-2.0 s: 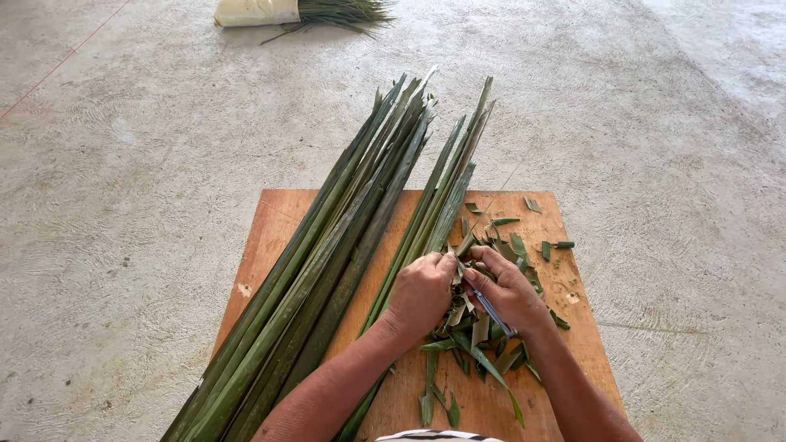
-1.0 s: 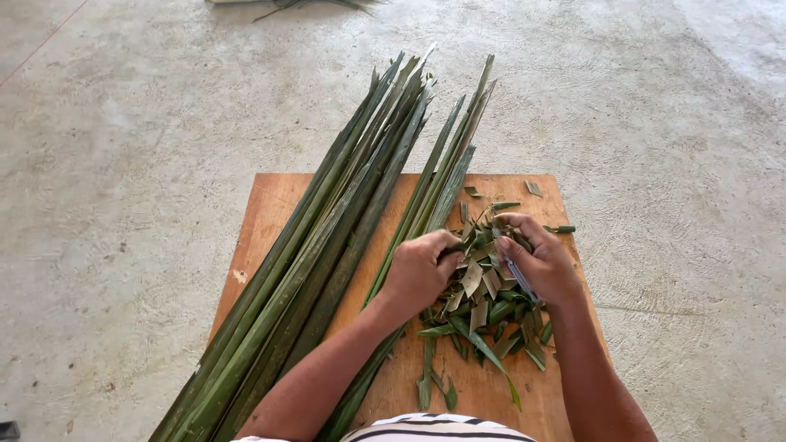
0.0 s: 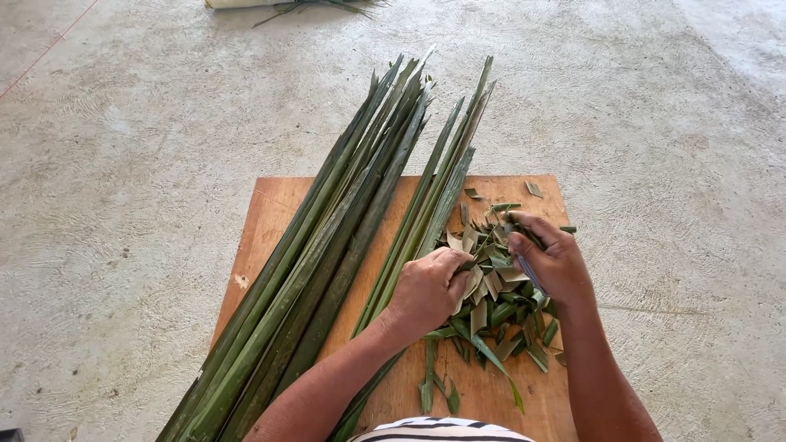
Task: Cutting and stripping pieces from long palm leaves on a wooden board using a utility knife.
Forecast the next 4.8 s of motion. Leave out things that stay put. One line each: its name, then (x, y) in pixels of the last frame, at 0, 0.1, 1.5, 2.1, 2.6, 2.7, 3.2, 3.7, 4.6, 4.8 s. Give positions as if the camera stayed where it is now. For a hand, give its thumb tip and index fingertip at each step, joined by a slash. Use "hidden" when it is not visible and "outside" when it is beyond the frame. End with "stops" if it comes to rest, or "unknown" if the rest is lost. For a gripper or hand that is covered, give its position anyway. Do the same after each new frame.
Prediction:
grey utility knife: (527, 268) (521, 279) (524, 272) (537, 256) (509, 276) (516, 271) (514, 276) (504, 283) (523, 276) (501, 283)
long green palm leaf: (383, 366) (386, 354) (389, 356) (389, 343) (394, 330) (396, 328) (396, 326) (397, 336) (375, 357) (367, 380)
left hand: (468, 274)/(468, 260) (464, 268)/(465, 258) (468, 279)/(466, 273) (454, 283)/(454, 279) (452, 282)/(452, 269) (445, 282)/(444, 274) (446, 266)/(442, 260) (446, 279)/(440, 269) (446, 269)/(439, 258) (444, 265)/(445, 246)
right hand: (512, 236)/(507, 216) (511, 249)/(495, 226) (520, 247)/(499, 229) (544, 220)/(514, 212) (506, 245)/(479, 234) (517, 238)/(490, 228) (516, 253)/(494, 241) (488, 264)/(478, 255) (510, 244)/(500, 222) (496, 252)/(481, 242)

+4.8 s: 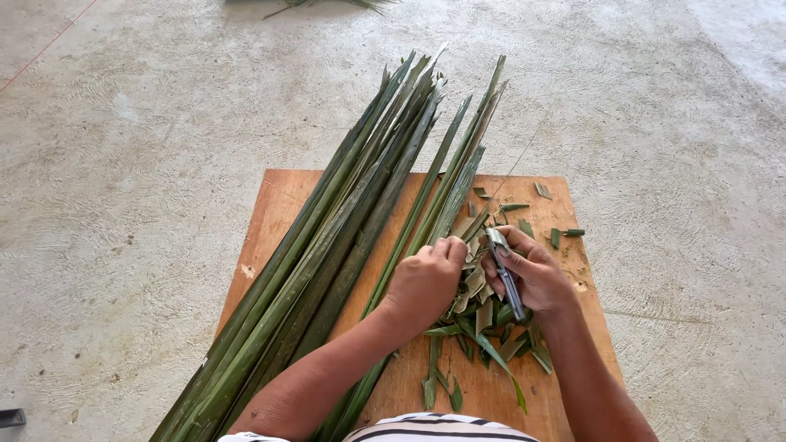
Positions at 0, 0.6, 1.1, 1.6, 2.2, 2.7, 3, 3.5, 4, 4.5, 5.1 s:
grey utility knife: (507, 281) (503, 289) (506, 286) (520, 284) (501, 282) (517, 286) (539, 266) (543, 264) (533, 267) (535, 258) (488, 274)
long green palm leaf: (371, 373) (375, 368) (372, 371) (382, 354) (361, 388) (361, 394) (357, 397) (358, 394) (359, 392) (396, 331) (397, 320)
left hand: (451, 261)/(452, 242) (455, 259)/(457, 250) (455, 263)/(461, 247) (462, 267)/(464, 254) (453, 279)/(460, 251) (457, 286)/(467, 256) (452, 286)/(464, 259) (450, 287)/(458, 264) (452, 284)/(458, 261) (449, 266)/(444, 267) (449, 249)/(446, 251)
right hand: (504, 250)/(488, 239) (483, 261)/(475, 244) (488, 259)/(481, 240) (504, 252)/(492, 226) (483, 263)/(493, 224) (508, 257)/(488, 229) (541, 234)/(519, 213) (550, 227)/(522, 212) (534, 233)/(514, 223) (550, 224)/(523, 216) (482, 260)/(467, 243)

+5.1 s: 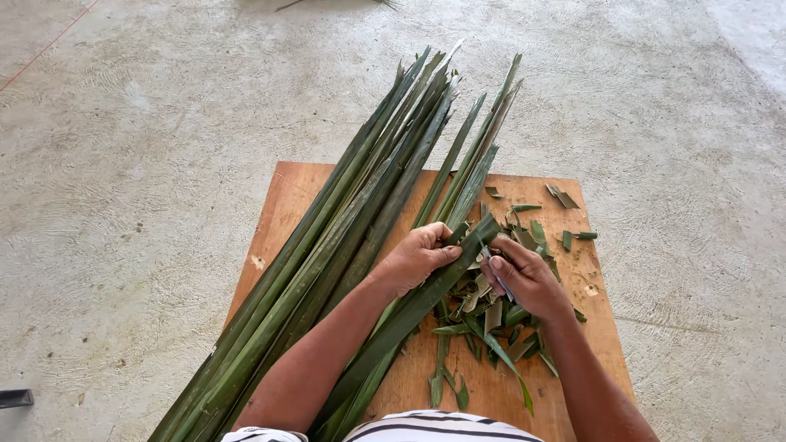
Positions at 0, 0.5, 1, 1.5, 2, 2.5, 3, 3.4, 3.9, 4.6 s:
grey utility knife: (499, 275) (504, 263) (539, 239) (550, 260) (526, 277) (521, 279) (527, 277) (507, 292) (513, 278) (496, 298)
long green palm leaf: (405, 317) (406, 326) (397, 344) (372, 383) (371, 385) (367, 386) (385, 352) (380, 364) (395, 338) (374, 379)
left hand: (460, 248)/(457, 250) (470, 259)/(462, 257) (477, 269)/(468, 261) (457, 279)/(464, 270) (462, 283)/(465, 266) (456, 281)/(462, 266) (465, 254)/(451, 237) (472, 256)/(466, 244) (469, 272)/(461, 259) (455, 263)/(459, 248)
right hand: (493, 261)/(479, 242) (496, 259)/(491, 240) (530, 238)/(527, 213) (560, 224)/(535, 221) (523, 255)/(516, 266) (523, 255)/(498, 243) (529, 254)/(503, 235) (496, 262)/(483, 227) (509, 248)/(497, 229) (483, 260)/(469, 241)

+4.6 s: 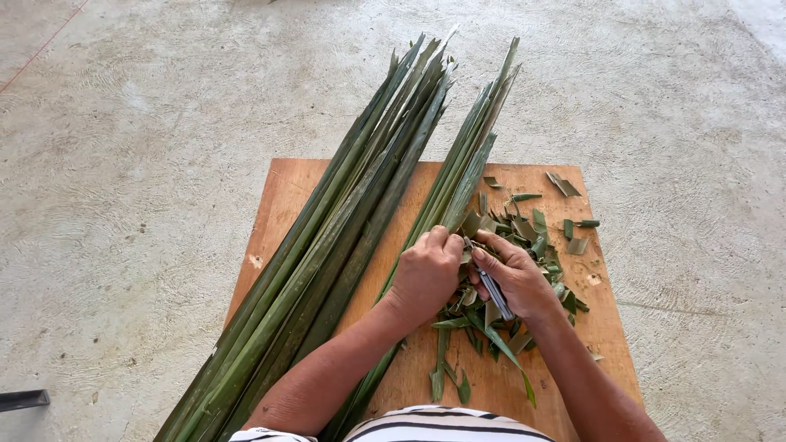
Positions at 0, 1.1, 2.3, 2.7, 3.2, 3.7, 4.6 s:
grey utility knife: (493, 290) (518, 287) (515, 288) (509, 283) (550, 272) (514, 281) (514, 279)
long green palm leaf: (372, 374) (379, 362) (388, 350) (396, 339) (394, 332) (378, 364) (412, 315)
left hand: (450, 256)/(453, 241) (470, 265)/(472, 254) (468, 260)/(467, 250) (470, 268)/(468, 262) (462, 268)/(460, 264) (457, 258)/(451, 258) (459, 242)/(467, 236)
right hand: (478, 252)/(464, 233) (506, 267)/(481, 244) (505, 263)/(484, 248) (499, 271)/(484, 257) (538, 253)/(528, 224) (509, 252)/(487, 220) (516, 257)/(493, 243)

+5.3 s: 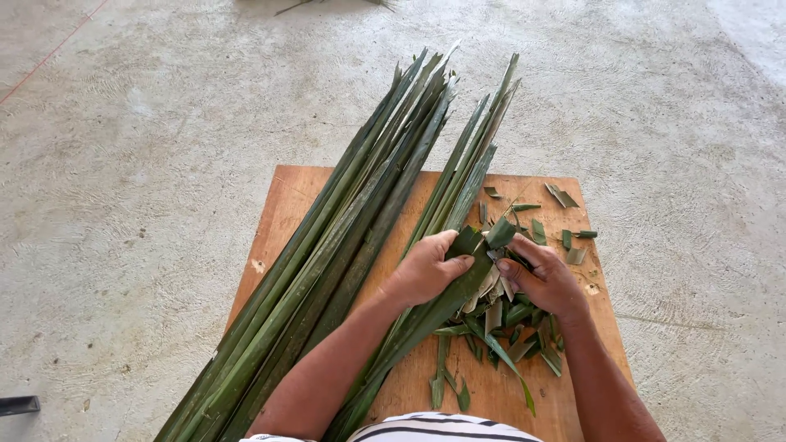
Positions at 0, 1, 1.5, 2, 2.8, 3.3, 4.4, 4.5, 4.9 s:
grey utility knife: (510, 273) (566, 254) (538, 263) (509, 291) (521, 288) (527, 292) (527, 283) (521, 285) (525, 272)
long green palm leaf: (418, 323) (410, 332) (412, 322) (377, 378) (384, 368) (390, 359) (420, 316) (421, 319) (419, 324)
left hand: (471, 260)/(470, 255) (471, 276)/(468, 269) (476, 273)/(473, 271) (468, 262)/(472, 236) (472, 266)/(485, 248) (467, 270)/(496, 252) (467, 256)/(476, 244) (469, 258)/(476, 250) (473, 265)/(478, 254)
right hand: (500, 265)/(493, 243) (584, 225)/(547, 206) (544, 238)/(526, 235) (497, 251)/(482, 244) (506, 267)/(491, 253) (514, 273)/(496, 259) (529, 261)/(505, 247) (517, 262)/(492, 234) (514, 261)/(507, 238)

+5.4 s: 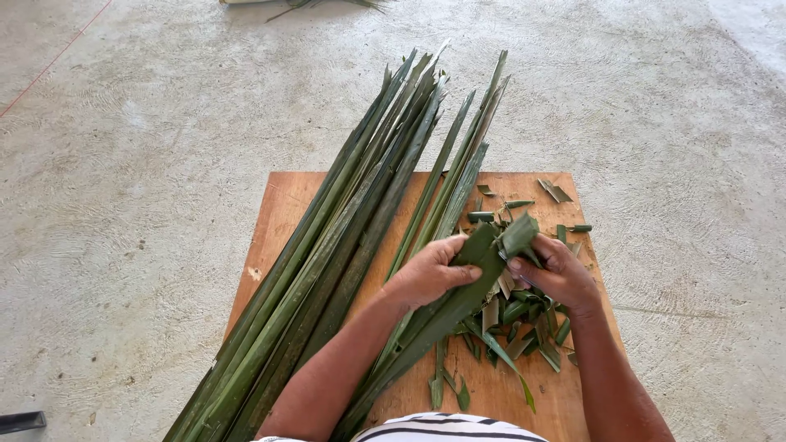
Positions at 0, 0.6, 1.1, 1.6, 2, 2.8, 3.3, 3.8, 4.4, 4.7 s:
grey utility knife: (524, 270) (542, 263) (503, 296) (501, 283) (518, 256) (512, 289) (513, 256) (513, 285) (512, 270) (516, 273)
long green palm leaf: (421, 327) (413, 333) (369, 392) (368, 394) (369, 394) (371, 389) (394, 353) (413, 315) (422, 319) (421, 324)
left hand: (480, 272)/(486, 260) (476, 272)/(478, 263) (459, 263)/(456, 253) (459, 260)/(459, 252) (464, 265)/(465, 262) (461, 264)/(461, 241) (475, 257)/(468, 251) (467, 245)/(469, 240) (470, 264)/(474, 251) (473, 271)/(476, 258)
right hand: (511, 265)/(504, 251) (533, 241)/(520, 233) (489, 254)/(473, 256) (483, 257)/(475, 245) (506, 237)/(502, 224) (491, 256)/(479, 236) (504, 242)/(505, 216) (514, 260)/(495, 243) (505, 259)/(496, 243) (506, 259)/(498, 243)

